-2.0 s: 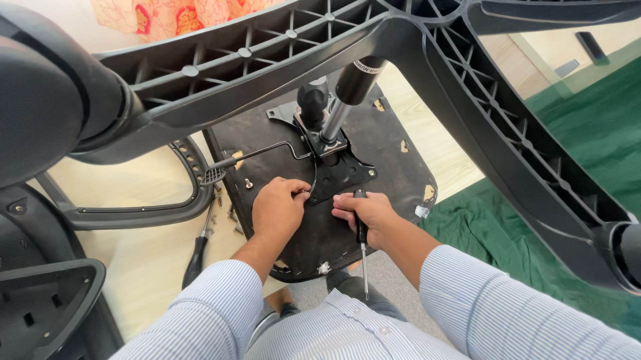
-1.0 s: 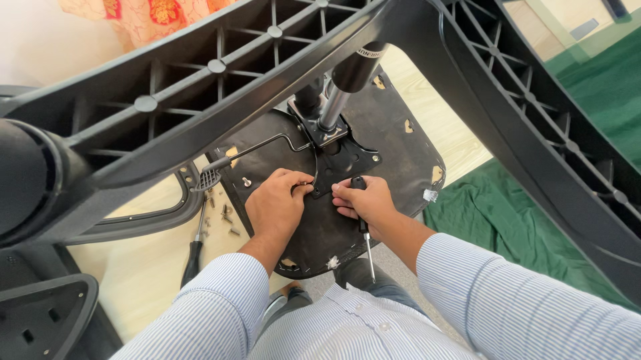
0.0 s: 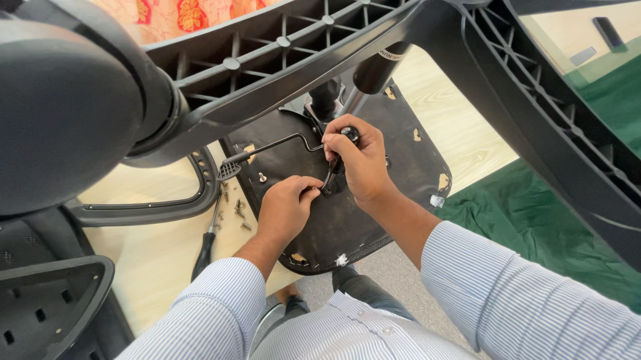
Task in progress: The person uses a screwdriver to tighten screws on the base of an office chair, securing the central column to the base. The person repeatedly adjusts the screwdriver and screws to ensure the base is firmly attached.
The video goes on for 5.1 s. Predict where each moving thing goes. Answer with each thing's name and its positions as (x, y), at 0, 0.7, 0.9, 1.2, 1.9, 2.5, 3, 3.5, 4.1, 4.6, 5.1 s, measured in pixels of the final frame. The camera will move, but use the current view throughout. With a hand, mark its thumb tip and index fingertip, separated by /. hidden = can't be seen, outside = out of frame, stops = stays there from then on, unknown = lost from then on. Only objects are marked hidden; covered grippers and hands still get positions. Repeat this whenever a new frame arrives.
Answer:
black-handled screwdriver: (338, 162) (301, 202) (290, 226) (286, 228) (342, 226) (352, 212) (350, 167) (395, 176) (378, 185) (372, 183) (361, 176)
left hand: (316, 191)/(319, 185) (315, 202)/(314, 190) (313, 196)/(315, 188) (313, 195)/(316, 187) (309, 195)/(312, 189) (302, 197)/(305, 195) (305, 190)/(308, 188) (319, 184)/(315, 178) (328, 182)/(327, 179) (330, 185)/(330, 180) (328, 184)/(332, 175)
right hand: (328, 136)/(327, 142) (286, 209)/(282, 202) (268, 241)/(274, 229) (264, 245)/(272, 231) (306, 208)/(325, 213) (315, 198)/(335, 208) (320, 162)/(327, 184) (392, 164)/(390, 173) (376, 174)/(371, 179) (361, 176)/(362, 182) (337, 181)/(350, 182)

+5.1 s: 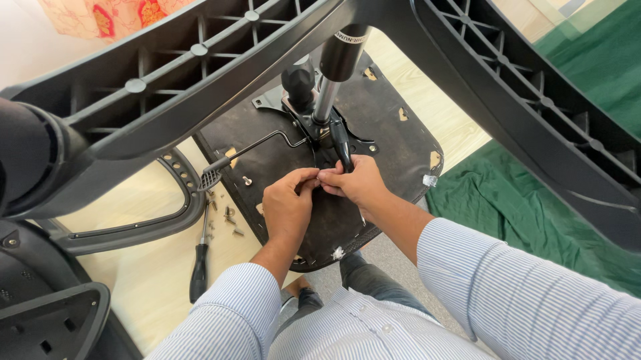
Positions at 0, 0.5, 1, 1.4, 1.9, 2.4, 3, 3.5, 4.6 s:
black-handled screwdriver: (348, 166) (349, 171) (343, 169) (342, 169) (344, 167) (350, 139) (339, 149) (335, 150) (331, 151)
left hand: (312, 179)/(315, 168) (302, 187)/(299, 162) (303, 186)/(303, 170) (316, 190)/(312, 181) stops
right hand: (323, 174)/(337, 173) (326, 177)/(340, 176) (319, 180)/(335, 176) (319, 179)/(334, 177) (320, 181)/(337, 177) (336, 145)/(335, 141) (322, 154)/(331, 149) (319, 157)/(328, 150) (321, 153)/(325, 113)

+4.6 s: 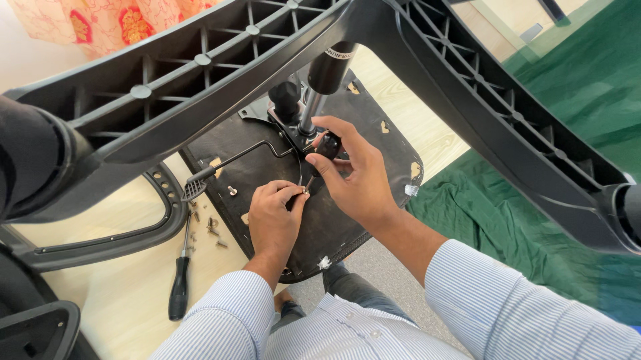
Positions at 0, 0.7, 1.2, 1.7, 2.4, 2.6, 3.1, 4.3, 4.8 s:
black-handled screwdriver: (322, 158) (313, 163) (310, 167) (304, 166) (306, 166) (314, 165) (309, 171) (310, 165) (318, 172)
right hand: (312, 159)/(316, 122) (308, 159)/(302, 138) (307, 164)/(295, 139) (293, 174)/(279, 152) (296, 175)/(291, 143) (306, 171)/(298, 142) (304, 176)/(294, 154) (318, 161)/(305, 132) (321, 168)/(316, 141)

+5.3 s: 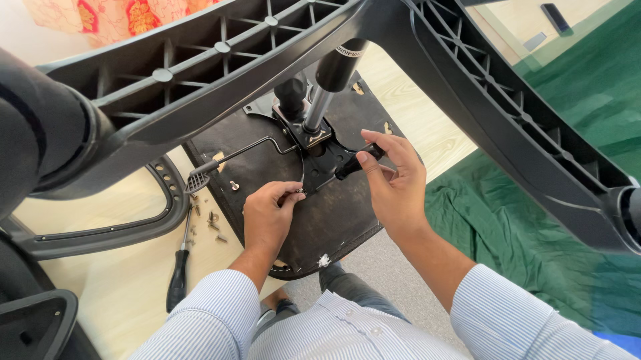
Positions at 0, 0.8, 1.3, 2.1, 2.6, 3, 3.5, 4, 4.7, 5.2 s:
black-handled screwdriver: (345, 170) (342, 170) (342, 172) (339, 174) (339, 174) (337, 173) (327, 176) (318, 176) (307, 175) (310, 163)
left hand: (298, 192)/(299, 183) (302, 193)/(299, 186) (304, 197)/(301, 189) (305, 195)/(302, 188) (309, 194)/(303, 187) (309, 198)/(303, 190) (310, 197)/(304, 189) (313, 194)/(306, 186) (310, 193)/(305, 184) (306, 194)/(303, 178)
right hand: (360, 156)/(361, 134) (353, 158)/(353, 138) (352, 159)/(350, 139) (352, 159)/(350, 140) (352, 159)/(351, 139) (348, 161)/(348, 140) (331, 172)/(329, 148) (313, 178)/(302, 155) (304, 182)/(286, 157) (304, 168)/(297, 142)

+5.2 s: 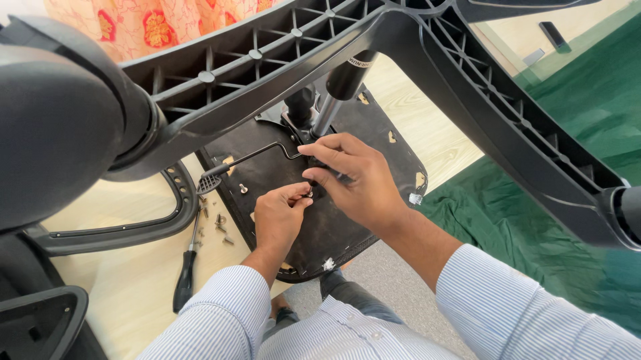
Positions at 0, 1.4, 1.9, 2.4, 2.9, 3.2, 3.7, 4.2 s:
black-handled screwdriver: (314, 167) hidden (303, 178) (304, 169) (308, 158) (316, 171) (311, 167) hidden
left hand: (310, 199)/(307, 183) (313, 199)/(308, 189) (304, 195)/(302, 191) (311, 198)/(307, 193) (313, 185)/(305, 185) (311, 190)/(303, 194) (314, 178)/(315, 178) (322, 190)/(319, 188)
right hand: (309, 173)/(302, 147) (305, 182)/(298, 157) (294, 188)/(290, 163) (300, 180)/(294, 152) (293, 169)/(308, 141) (300, 179)/(279, 151) (291, 172)/(295, 158) (289, 164)/(291, 180)

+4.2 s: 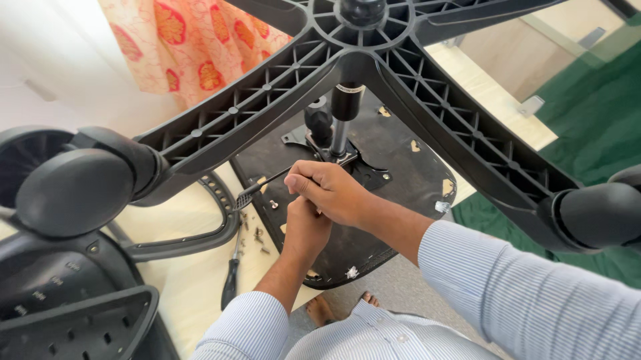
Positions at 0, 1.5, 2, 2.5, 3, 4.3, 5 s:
black-handled screwdriver: hidden (329, 178) (328, 187) (357, 220) (377, 243) (385, 245) (379, 236)
left hand: (331, 201)/(330, 199) (331, 200)/(336, 194) (345, 202)/(340, 198) (349, 208)/(342, 173) (332, 189)/(330, 185) (343, 214)/(335, 194) (330, 223)/(333, 194)
right hand: (292, 181)/(297, 194) (321, 189)/(321, 168) (317, 191)/(323, 177) (348, 169)/(350, 159) (370, 200)/(371, 207) (358, 204)/(364, 211) (354, 196)/(355, 197)

